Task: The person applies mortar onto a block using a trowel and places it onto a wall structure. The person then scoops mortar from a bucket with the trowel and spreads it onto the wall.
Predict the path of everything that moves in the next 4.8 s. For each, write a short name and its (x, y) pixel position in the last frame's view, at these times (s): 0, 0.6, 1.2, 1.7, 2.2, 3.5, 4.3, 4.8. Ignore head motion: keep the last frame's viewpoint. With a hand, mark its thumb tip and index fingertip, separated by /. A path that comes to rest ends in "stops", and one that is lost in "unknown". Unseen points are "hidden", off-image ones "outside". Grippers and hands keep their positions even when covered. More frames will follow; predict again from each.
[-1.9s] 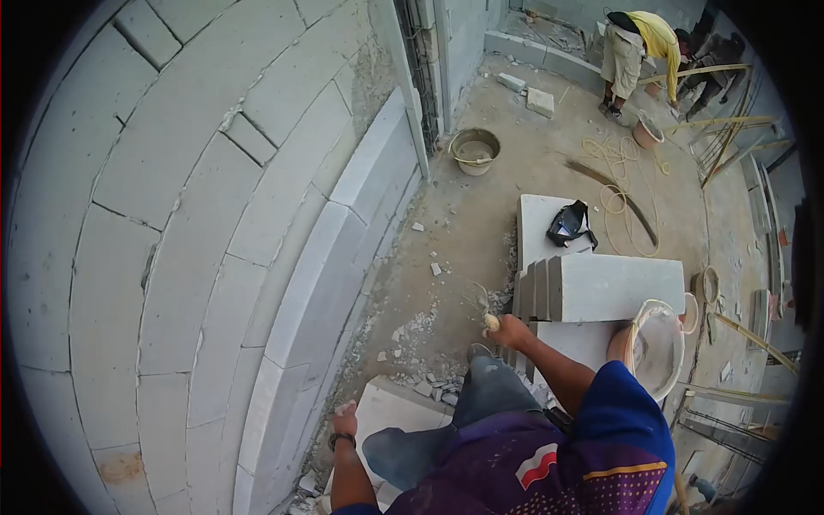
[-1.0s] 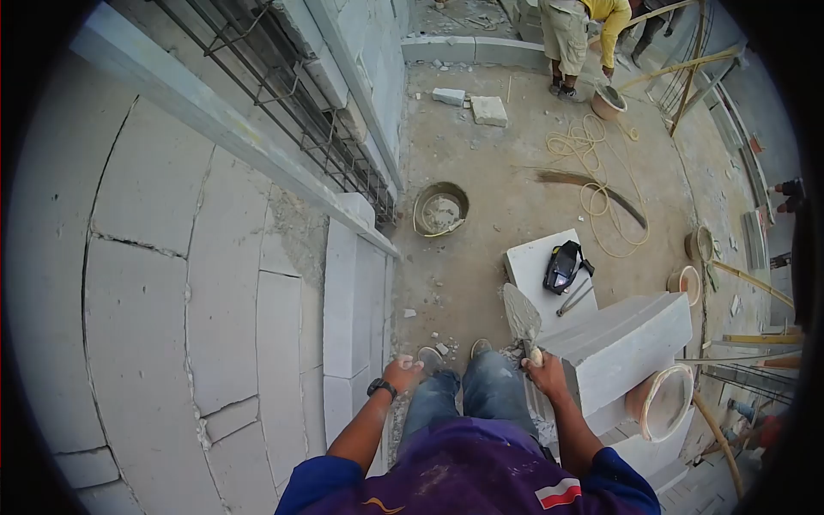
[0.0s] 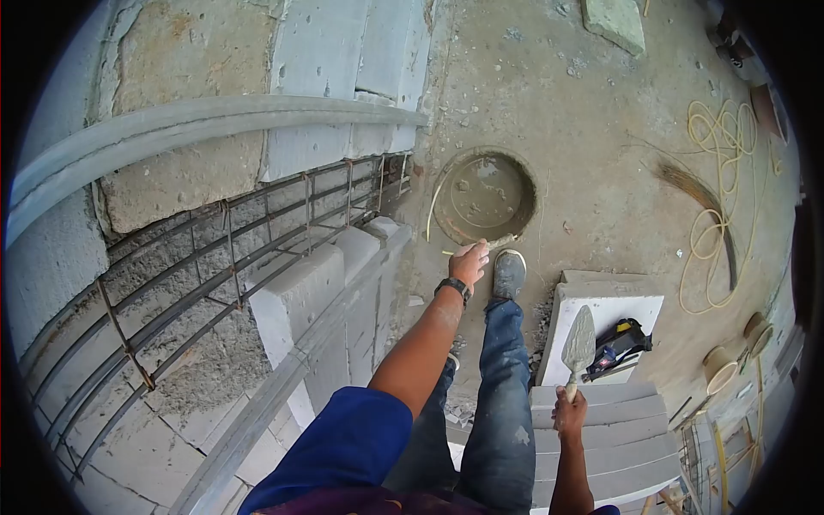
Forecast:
pointed trowel with wooden handle: (578, 354) (583, 325) (594, 353) (486, 477) (325, 477) (288, 484) (299, 484) (282, 497)
mortar bucket with pale handle: (484, 197) (483, 197) (468, 300) outside outside (313, 465) (312, 468) (311, 471)
left hand: (486, 240)/(480, 248) (456, 246)/(440, 247) (467, 344)/(463, 351) outside outside (313, 487)/(316, 481) (311, 486)/(315, 484) (308, 491)/(314, 488)
right hand: (560, 386)/(561, 397) (568, 364)/(569, 373) (572, 395)/(577, 405) (481, 489)/(492, 490) (364, 499)/(379, 499) (292, 494)/(289, 487) (306, 499)/(302, 490) (286, 512)/(283, 505)

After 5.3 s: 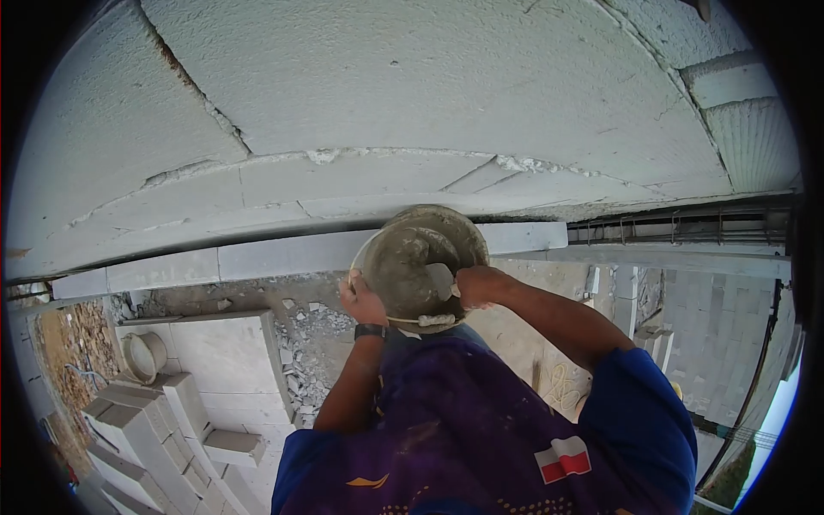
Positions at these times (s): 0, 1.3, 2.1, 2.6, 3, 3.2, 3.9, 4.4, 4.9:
pointed trowel with wooden handle: (444, 282) (424, 286) (459, 283) (442, 268) (456, 261) (451, 278) (457, 248) (449, 303) (460, 273)
right hand: (471, 307)/(475, 304) (448, 316)/(451, 309) (466, 329)/(469, 313) (450, 298)/(455, 290) (465, 293)/(470, 284) (470, 307)/(470, 298) (472, 277)/(476, 266) (465, 331)/(471, 328) (487, 310)/(487, 293)

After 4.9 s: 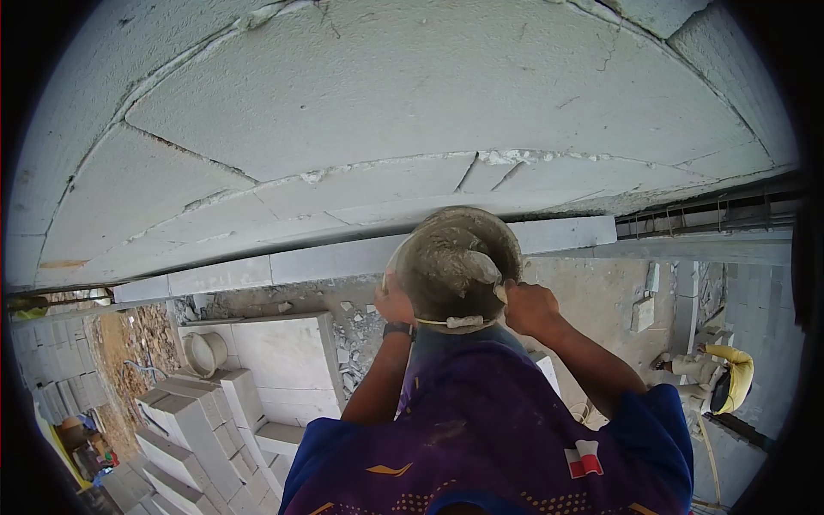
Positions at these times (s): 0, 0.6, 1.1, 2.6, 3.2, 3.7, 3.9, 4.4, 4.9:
pointed trowel with wooden handle: (485, 273) (498, 270) (502, 276) (473, 297) (485, 272) (482, 286) (471, 276) (487, 290) (441, 290)
left hand: (386, 270)/(395, 276) (388, 270)/(391, 273) (390, 280)/(407, 289) (390, 274)/(404, 288) (388, 274)/(402, 288) (390, 272)/(404, 288) (390, 272)/(404, 285) (390, 271)/(403, 283) (392, 278)/(409, 295)
right hand: (512, 310)/(514, 293) (524, 303)/(522, 300) (499, 314)/(503, 306) (471, 336)/(476, 325) (475, 303)/(482, 300) (461, 322)/(471, 316) (472, 307)/(474, 305) (474, 326)/(486, 318) (419, 319)/(424, 323)

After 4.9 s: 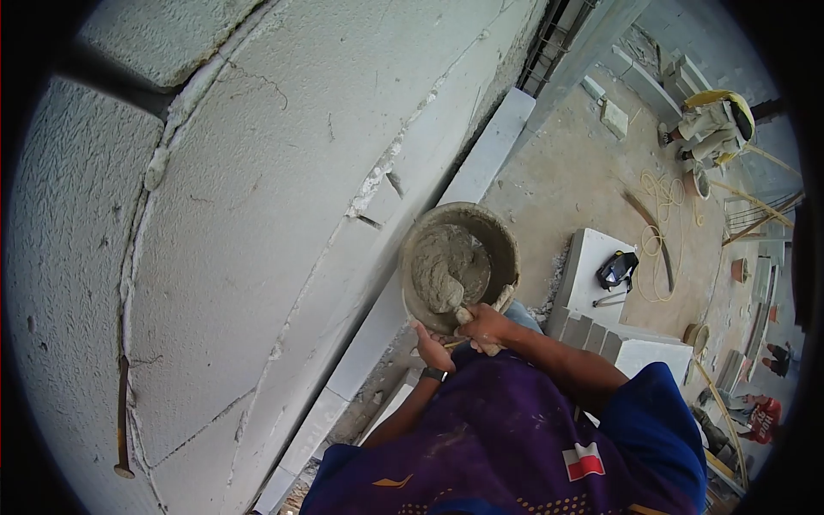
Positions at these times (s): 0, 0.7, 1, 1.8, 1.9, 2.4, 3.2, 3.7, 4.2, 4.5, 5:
pointed trowel with wooden handle: (451, 296) (478, 280) (482, 271) (502, 107) (502, 108) (506, 108) (512, 116) (511, 250) (467, 276) (483, 265) (520, 138)
mortar bucket with pale handle: (458, 269) (453, 268) (452, 267) (438, 287) (440, 285) (438, 287) (445, 280) (459, 268) (466, 261) (467, 250) (445, 267)
left hand: (412, 321)/(437, 316) (404, 318)/(429, 316) (402, 319)/(427, 318) (395, 329)/(410, 333) (401, 320)/(408, 331) (415, 325)/(391, 340) (403, 325)/(410, 325) (408, 312)/(415, 311) (432, 279)/(432, 290) (410, 265)/(413, 284) (379, 285)/(385, 296)
right hand: (458, 332)/(465, 330) (494, 325)/(494, 317) (494, 318)/(496, 312) (486, 118)/(491, 124) (485, 118)/(492, 125) (490, 121)/(499, 126) (495, 134)/(497, 139) (539, 287)/(539, 268) (476, 297)/(485, 293) (500, 300)/(508, 301) (521, 178)/(515, 174)

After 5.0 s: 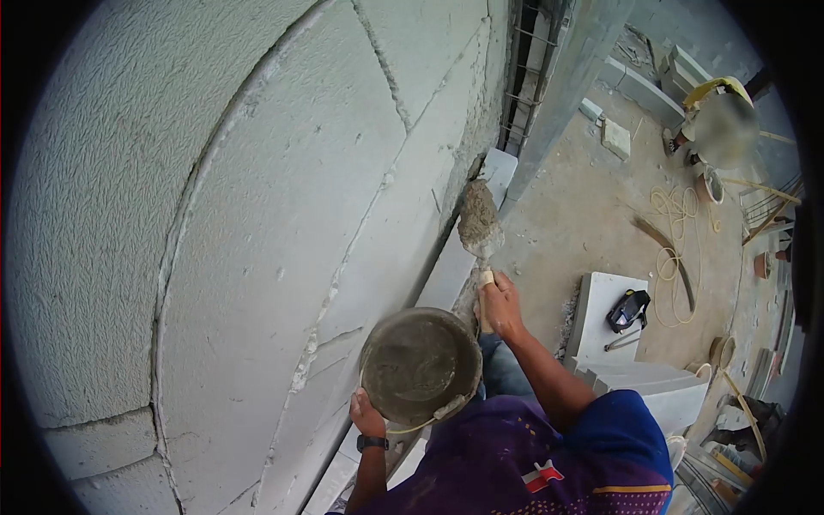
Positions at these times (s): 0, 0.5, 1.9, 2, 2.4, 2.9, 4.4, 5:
pointed trowel with wooden handle: (482, 239) (486, 186) (467, 347) (463, 338) (433, 376) (473, 331) (480, 199) (487, 289)
left hand: (359, 390)/(368, 395) (358, 391)/(370, 397) (369, 377)/(372, 387) (374, 376)/(375, 387) (380, 376)/(381, 384) (357, 382)/(364, 386) stops
right hand: (483, 286)/(479, 280) (466, 208)/(475, 208) (483, 371)/(491, 359) (476, 364)/(484, 357) (455, 400)/(459, 395) (489, 377)/(485, 371) (465, 222)/(474, 222) (480, 338)/(488, 336)

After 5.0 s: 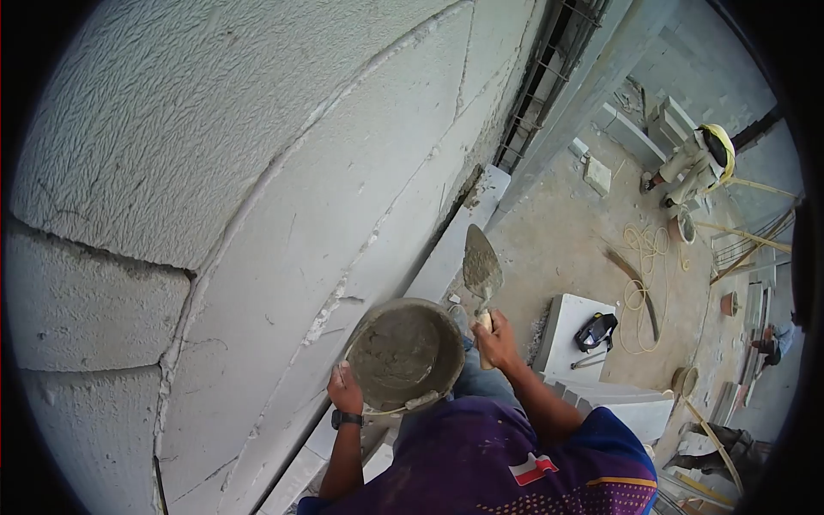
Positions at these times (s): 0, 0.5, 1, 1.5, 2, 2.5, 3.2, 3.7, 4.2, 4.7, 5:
pointed trowel with wooden handle: (483, 279) (455, 339) (423, 380) (468, 332) (471, 200) (474, 200) (470, 194) (483, 203) (472, 199) stops
mortar bucket with pale handle: (404, 354) (412, 361) (414, 353) (423, 345) (430, 333) (434, 323) stops
left hand: (344, 362)/(347, 374) (375, 360)/(372, 371) (379, 347)/(375, 358) (375, 345)/(371, 359) (377, 336)/(373, 353) stops
right hand: (473, 325)/(480, 325) (465, 367)/(470, 352) (441, 405)/(446, 403) (487, 372)/(488, 372) (453, 220)/(459, 224) (457, 218)/(460, 222) (455, 210)/(460, 214) (483, 220)/(474, 230) (474, 206)/(461, 219) stops

